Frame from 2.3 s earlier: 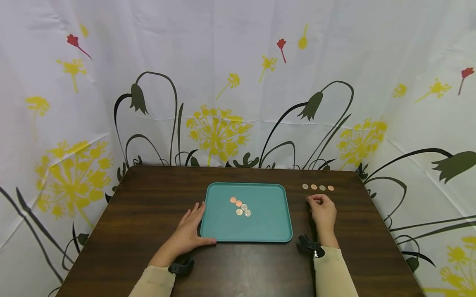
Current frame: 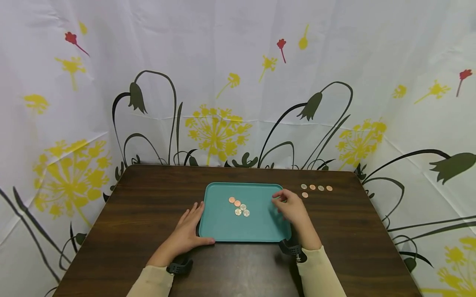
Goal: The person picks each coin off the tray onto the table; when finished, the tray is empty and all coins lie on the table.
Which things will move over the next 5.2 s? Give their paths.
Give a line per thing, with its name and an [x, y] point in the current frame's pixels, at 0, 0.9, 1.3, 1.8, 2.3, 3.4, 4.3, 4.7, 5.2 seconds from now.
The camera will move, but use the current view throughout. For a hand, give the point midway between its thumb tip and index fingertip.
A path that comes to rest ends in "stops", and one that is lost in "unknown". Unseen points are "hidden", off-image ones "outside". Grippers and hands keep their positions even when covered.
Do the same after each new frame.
silver coin: [246, 213] [246, 213] [246, 214] [250, 213] [278, 190] [314, 196] stops
right hand: [263, 197] [237, 211] [238, 213] [242, 209] [269, 191] [305, 193] stops

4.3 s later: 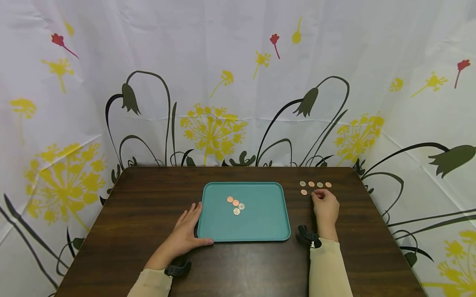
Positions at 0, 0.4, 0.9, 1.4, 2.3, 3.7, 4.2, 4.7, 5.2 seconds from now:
right hand: [303, 191] [304, 192] [305, 191] [304, 191] [291, 185] [220, 198] [221, 200] [223, 197] [223, 193]

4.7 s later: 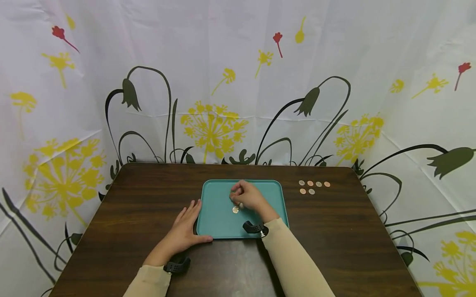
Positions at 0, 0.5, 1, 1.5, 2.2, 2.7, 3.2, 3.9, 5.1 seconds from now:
copper coin: [231, 196] [232, 193] [262, 187] [312, 188] [316, 190] [320, 194] stops
right hand: [223, 195] [223, 191] [253, 187] [302, 188] [308, 189] [312, 191] [314, 192] [312, 191] [254, 198]

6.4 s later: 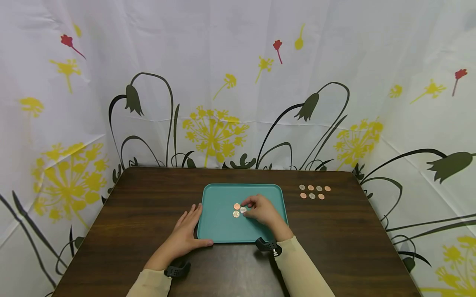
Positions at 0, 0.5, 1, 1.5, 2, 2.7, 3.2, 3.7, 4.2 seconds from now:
silver coin: [243, 210] [244, 213] [247, 205] [285, 189] [328, 191] [331, 197] stops
right hand: [233, 209] [234, 210] [239, 203] [276, 186] [317, 190] [322, 196] stops

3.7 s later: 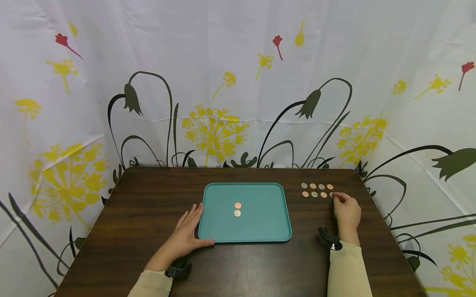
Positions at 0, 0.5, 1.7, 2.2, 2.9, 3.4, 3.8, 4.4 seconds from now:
silver coin: [237, 213] [237, 213] [237, 213] [237, 213] [237, 213] [238, 214] [240, 216] [273, 195]
right hand: [324, 194] [324, 195] [292, 186] [247, 198] [227, 211] [228, 213] [231, 211] [264, 195]

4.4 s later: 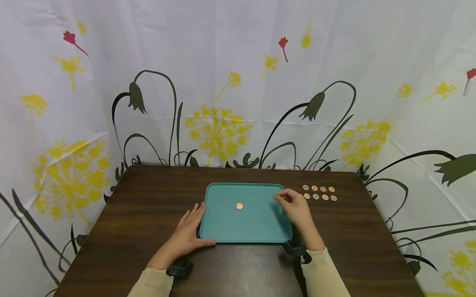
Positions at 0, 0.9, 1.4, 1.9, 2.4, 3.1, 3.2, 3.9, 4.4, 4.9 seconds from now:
silver coin: [275, 196] [308, 203] stops
right hand: [266, 196] [302, 200] [302, 203] [300, 203] [304, 201] [279, 197] [270, 198] [233, 207] [235, 211] [233, 213]

